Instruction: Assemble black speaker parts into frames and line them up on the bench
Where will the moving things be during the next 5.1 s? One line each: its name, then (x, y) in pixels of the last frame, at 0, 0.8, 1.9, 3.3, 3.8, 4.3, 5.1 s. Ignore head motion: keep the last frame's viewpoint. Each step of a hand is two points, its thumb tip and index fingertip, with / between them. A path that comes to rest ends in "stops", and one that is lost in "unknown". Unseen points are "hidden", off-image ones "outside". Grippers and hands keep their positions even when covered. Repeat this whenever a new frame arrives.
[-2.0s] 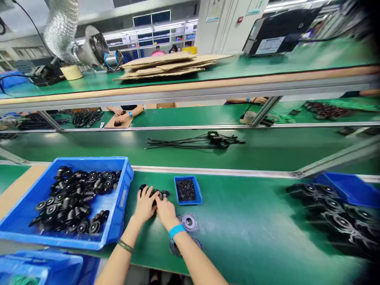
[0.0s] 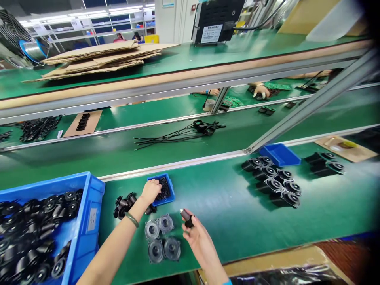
black cylindrical speaker frame: (172, 249) (172, 249) (169, 250) (188, 257) (197, 239) (200, 243) (202, 241)
black flanged speaker core: (187, 217) (189, 227) outside (204, 274) (201, 242) (204, 243) (204, 240)
left hand: (162, 189)/(160, 190) (172, 191)/(170, 189) outside/(182, 256) (191, 277)/(199, 251) (197, 246)/(193, 229) (197, 241)/(196, 231) (195, 243)/(195, 231)
right hand: (191, 216)/(186, 211) (194, 229)/(191, 222) outside/(183, 277) (212, 271)/(202, 243) (202, 244)/(197, 231) (208, 243)/(200, 231) (210, 240)/(202, 233)

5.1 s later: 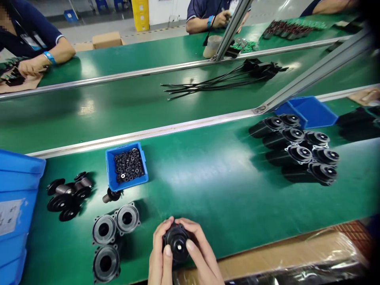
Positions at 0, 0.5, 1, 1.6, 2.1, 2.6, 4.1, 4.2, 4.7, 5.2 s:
black cylindrical speaker frame: (176, 241) (179, 242) (180, 234) (199, 206) (216, 178) stops
black cylindrical speaker frame: (127, 218) (127, 218) (127, 218) (127, 218) (127, 218) (127, 218) (127, 218) (135, 221) (162, 261) (168, 239)
black flanged speaker core: (179, 246) (182, 246) (183, 235) (203, 207) (222, 177) stops
black flanged speaker core: (112, 196) (112, 196) (112, 196) (112, 196) (112, 196) (142, 182) (165, 235) (167, 228) (173, 240) (172, 229)
left hand: (166, 243)/(170, 222) (167, 241)/(173, 227) (187, 262)/(173, 226) (173, 283)/(164, 247) (104, 205)/(102, 194) (113, 193)/(117, 182) (129, 234)/(130, 202) (125, 231)/(136, 209) (152, 256)/(171, 233) (178, 251)/(167, 220)
right hand: (189, 241)/(179, 227) (186, 231)/(180, 228) (199, 266)/(182, 239) (188, 227)/(206, 199) (108, 180)/(105, 179) (127, 183)/(129, 177) (163, 228)/(152, 230) (168, 222)/(157, 221) (177, 242)/(166, 222) (175, 242)/(167, 218)

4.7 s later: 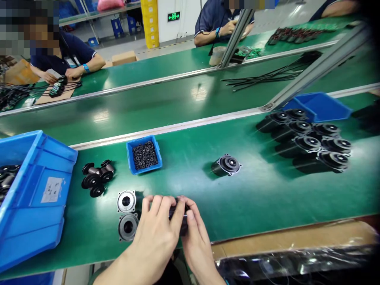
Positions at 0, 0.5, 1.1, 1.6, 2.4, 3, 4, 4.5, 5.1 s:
black cylindrical speaker frame: (177, 218) (181, 209) (184, 209) (182, 208) (181, 207) (182, 205) (186, 200) (185, 194) (183, 193)
black flanged speaker core: (185, 219) (185, 210) (188, 216) (186, 216) (185, 207) (188, 205) (195, 200) (190, 192) (187, 193)
left hand: (169, 216)/(184, 198) (190, 220)/(180, 196) (179, 207)/(181, 197) (177, 201)/(180, 195) (184, 222)/(176, 195) (181, 217)/(175, 193) (168, 209)/(159, 193) (189, 207)/(177, 184) (187, 201)/(179, 183)
right hand: (189, 210)/(179, 199) (188, 211)/(180, 193) (192, 205)/(184, 193) (192, 207)/(182, 195) (194, 219)/(187, 200) (185, 216)/(186, 196) (192, 214)/(189, 198) (197, 207)/(192, 188) (185, 200)/(185, 182)

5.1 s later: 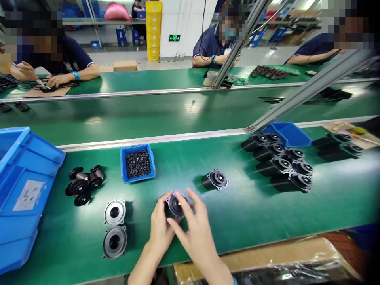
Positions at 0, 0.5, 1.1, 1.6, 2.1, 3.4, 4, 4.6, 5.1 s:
black cylindrical speaker frame: (175, 205) (203, 178) (232, 151) stops
black flanged speaker core: (177, 204) (206, 178) hidden hidden hidden hidden hidden hidden hidden
black flanged speaker core: hidden hidden hidden hidden (128, 151) (154, 211) (146, 231) (152, 239) (156, 245)
left hand: (177, 213)/(170, 194) (179, 237)/(172, 213) (83, 200)/(90, 191) (90, 180)/(83, 162) (104, 175)/(94, 159) (135, 213)/(145, 205) (135, 238)/(135, 240) (137, 265)/(140, 272) (126, 246)/(105, 233)
right hand: (176, 212)/(177, 194) (200, 180)/(201, 167) (147, 167)/(146, 169) (102, 174)/(100, 169) (129, 147)/(126, 139) (158, 217)/(159, 195) (153, 229)/(149, 213) unknown

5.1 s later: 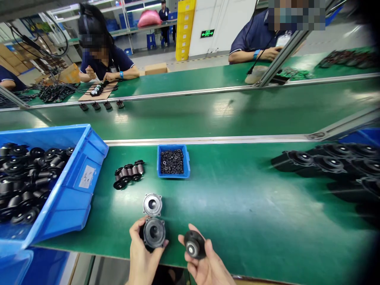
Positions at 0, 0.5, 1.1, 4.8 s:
black cylindrical speaker frame: (154, 232) (189, 237) (212, 230) (271, 191)
black flanged speaker core: (194, 245) (207, 238) (224, 234) (280, 191)
left hand: (161, 237)/(142, 220) (176, 240)/(194, 225) (203, 235)/(220, 218) unknown
right hand: (205, 236)/(188, 226) (223, 240)/(209, 222) (242, 239)/(226, 218) (271, 199)/(294, 181)

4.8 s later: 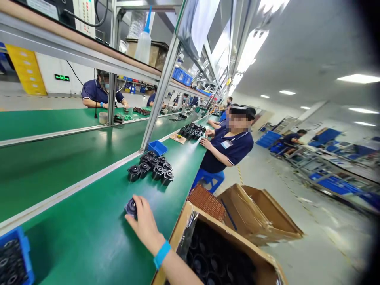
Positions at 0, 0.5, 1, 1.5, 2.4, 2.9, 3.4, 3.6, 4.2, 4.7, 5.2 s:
black cylindrical speaker frame: (131, 209) (141, 189) stops
black flanged speaker core: (133, 206) (142, 186) stops
right hand: (128, 220)/(131, 196) outside outside outside outside outside outside outside outside outside outside

